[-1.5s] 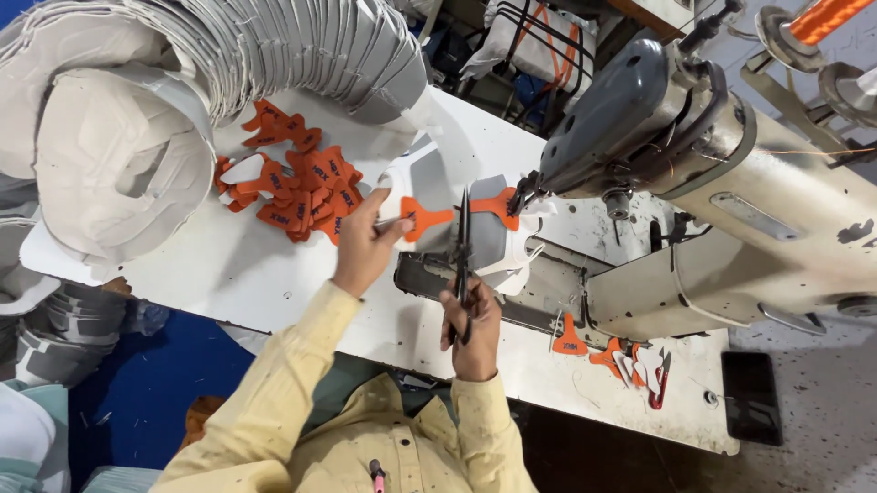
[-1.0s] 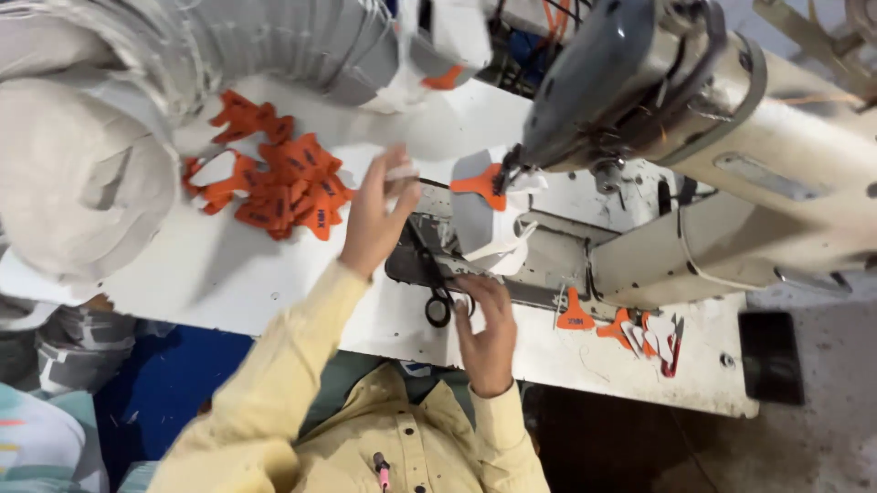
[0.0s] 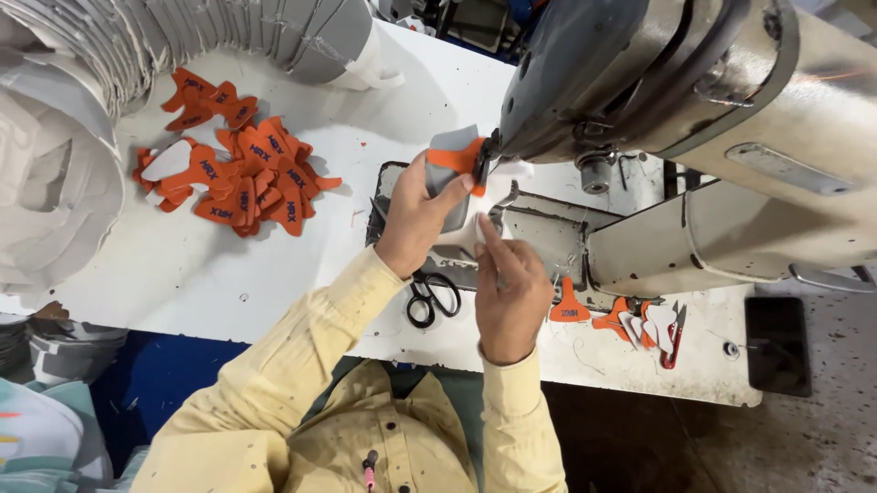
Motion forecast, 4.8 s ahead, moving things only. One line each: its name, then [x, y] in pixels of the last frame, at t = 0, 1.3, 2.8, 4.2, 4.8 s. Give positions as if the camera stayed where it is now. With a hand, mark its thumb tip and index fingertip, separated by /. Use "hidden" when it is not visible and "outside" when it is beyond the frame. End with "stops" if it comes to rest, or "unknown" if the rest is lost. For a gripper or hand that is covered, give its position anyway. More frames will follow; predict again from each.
grey and white shoe upper: [463, 185] [460, 210] [486, 176] [468, 180] [468, 180]
grey and white shoe upper: hidden hidden hidden [339, 332] [402, 265]
left hand: [471, 178]/[471, 155] [434, 228]/[429, 214] [447, 200]/[454, 178] [234, 287]/[220, 263] [438, 299]/[411, 259]
right hand: [484, 248]/[483, 216] [492, 247]/[495, 205] [542, 210]/[527, 186] [442, 361]/[425, 331] [484, 332]/[482, 298]

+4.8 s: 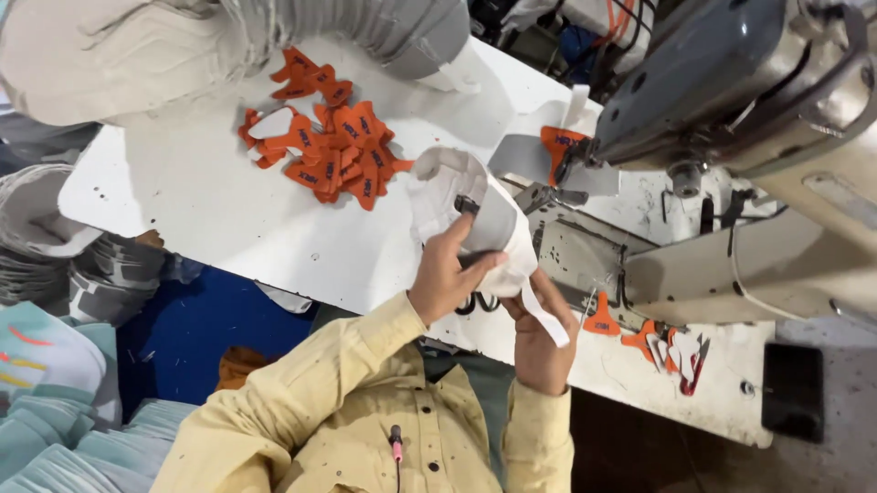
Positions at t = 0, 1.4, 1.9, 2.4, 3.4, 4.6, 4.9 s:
grey and white shoe upper: [473, 226] [472, 218] [463, 225] [461, 222] [478, 206] [481, 268] [531, 304]
orange HRX heel patch: hidden hidden hidden [257, 131] [482, 246] [476, 318] [508, 322]
left hand: [507, 257]/[484, 220] [482, 259]/[457, 260] [391, 191]/[377, 181] [294, 151]/[283, 142] [480, 247]/[478, 231] [476, 322]/[482, 291] [502, 333]/[509, 301]
right hand: [539, 297]/[538, 268] [519, 274]/[513, 251] [495, 268]/[508, 254] [495, 267]/[505, 253] [501, 257]/[512, 238] [533, 309]/[548, 270] [563, 348]/[527, 315]

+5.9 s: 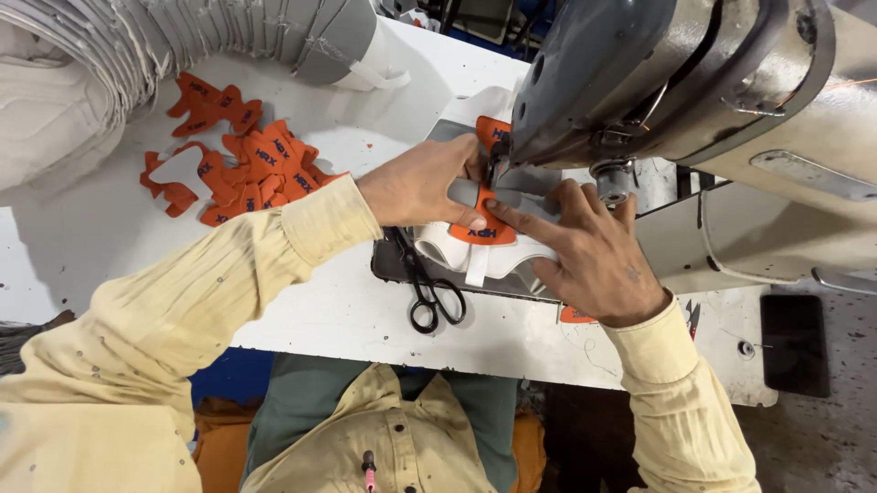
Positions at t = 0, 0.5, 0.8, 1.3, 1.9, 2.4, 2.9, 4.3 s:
grey and white shoe upper: [491, 229] [492, 217] [495, 215] [500, 211] [512, 196] [502, 195] [462, 200] [481, 200]
orange HRX heel patch: [482, 223] [481, 212] [485, 210] [487, 198] [489, 177] [482, 171] [473, 171] [474, 184]
left hand: [482, 228]/[475, 169] [474, 218]/[464, 158] [472, 216]/[467, 165] [478, 192]/[487, 141] [489, 162]/[547, 122] [486, 159]/[538, 136] [457, 174]/[467, 136] [478, 202]/[454, 174]
right hand: [551, 263]/[497, 204] [537, 265]/[515, 216] [542, 261]/[518, 226] [543, 254]/[522, 212] [506, 251]/[506, 200] [492, 243]/[501, 198] [535, 229]/[514, 197] [524, 152]/[526, 131]

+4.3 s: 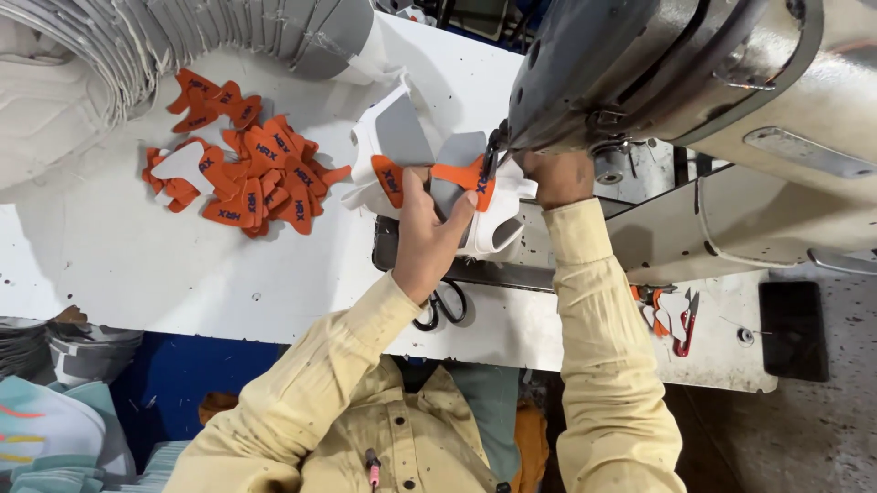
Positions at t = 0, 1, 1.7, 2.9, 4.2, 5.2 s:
black scissors: [436, 299] [396, 342] [395, 278] [416, 294] stops
grey and white shoe upper: [476, 194] [454, 222] [454, 222] [470, 209] [461, 214] [481, 210]
orange HRX heel patch: [469, 178] [450, 192] [450, 192] [472, 177] [460, 204] [476, 202]
left hand: [473, 196]/[449, 168] [411, 235]/[383, 207] [354, 203]/[346, 187] [482, 190]/[482, 166] [427, 201]/[423, 197] [464, 252]/[469, 208]
right hand: [521, 145]/[522, 124] [422, 345]/[422, 323] [391, 281]/[409, 272] [493, 265]/[492, 239] [493, 250]/[509, 211] [524, 194]/[512, 183]

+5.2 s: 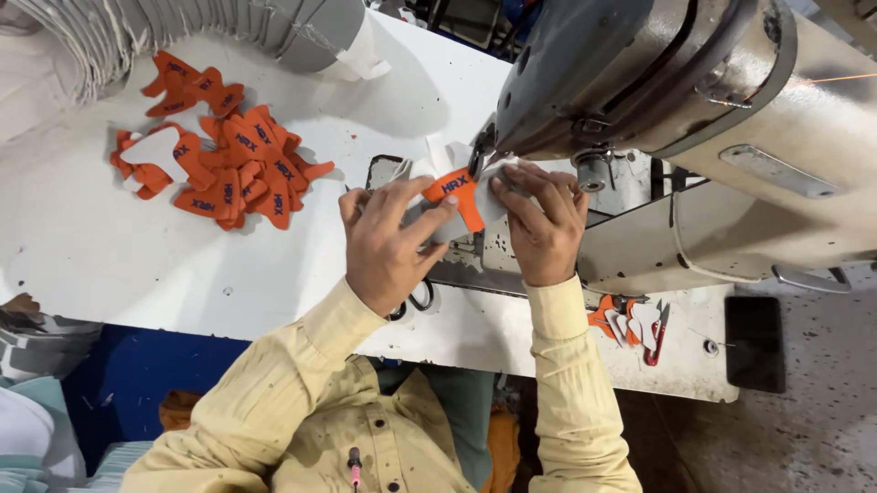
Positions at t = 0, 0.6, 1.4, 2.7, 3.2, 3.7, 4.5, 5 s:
black scissors: [408, 297] [408, 297] [408, 297] [388, 314] [411, 319] stops
grey and white shoe upper: [463, 203] [469, 185] [471, 164] [481, 172] stops
grey and white shoe upper: hidden hidden hidden outside [205, 296] [382, 285] [384, 258] [390, 250]
orange HRX heel patch: [458, 193] [465, 177] [462, 150] [474, 141] stops
left hand: [447, 251]/[453, 206] [452, 228]/[460, 193] [430, 187]/[445, 169] outside [93, 285]/[67, 275] [423, 329]/[402, 283] [423, 324]/[389, 261] [398, 313]/[389, 307]
right hand: [507, 195]/[496, 183] [521, 184]/[505, 171] [702, 271]/[767, 279] [418, 338]/[420, 322] [429, 357]/[414, 339] [466, 337]/[492, 309] [454, 314]/[454, 296] [446, 305]/[446, 286]

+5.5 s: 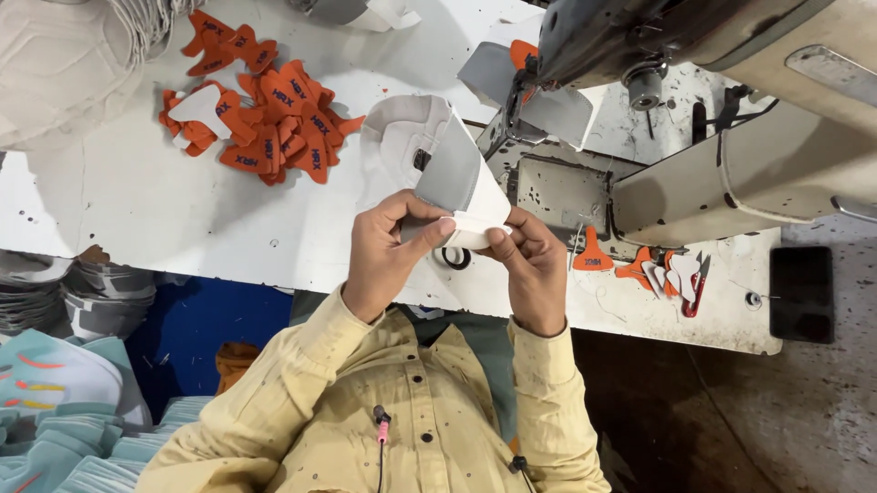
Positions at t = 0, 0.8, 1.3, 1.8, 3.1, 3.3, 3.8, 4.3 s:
grey and white shoe upper: [438, 167] [434, 174] [425, 186] [424, 177] [429, 156] [428, 154] [425, 155] [421, 169]
orange HRX heel patch: [201, 108] [201, 108] [185, 119] [309, 193] [447, 204] [448, 206] [444, 209] [432, 221]
left hand: [450, 223]/[443, 224] [448, 213]/[415, 223] [211, 129]/[171, 106] [334, 206]/[318, 192] [450, 207]/[442, 195] [449, 208]/[440, 194] [447, 210]/[437, 198] [435, 226]/[436, 209]
right hand: [494, 230]/[491, 209] [480, 229]/[488, 214] [481, 230]/[488, 219] [485, 216]/[490, 204] [481, 215]/[486, 194] [481, 214]/[487, 193] [478, 216]/[484, 194] [457, 231]/[472, 211]

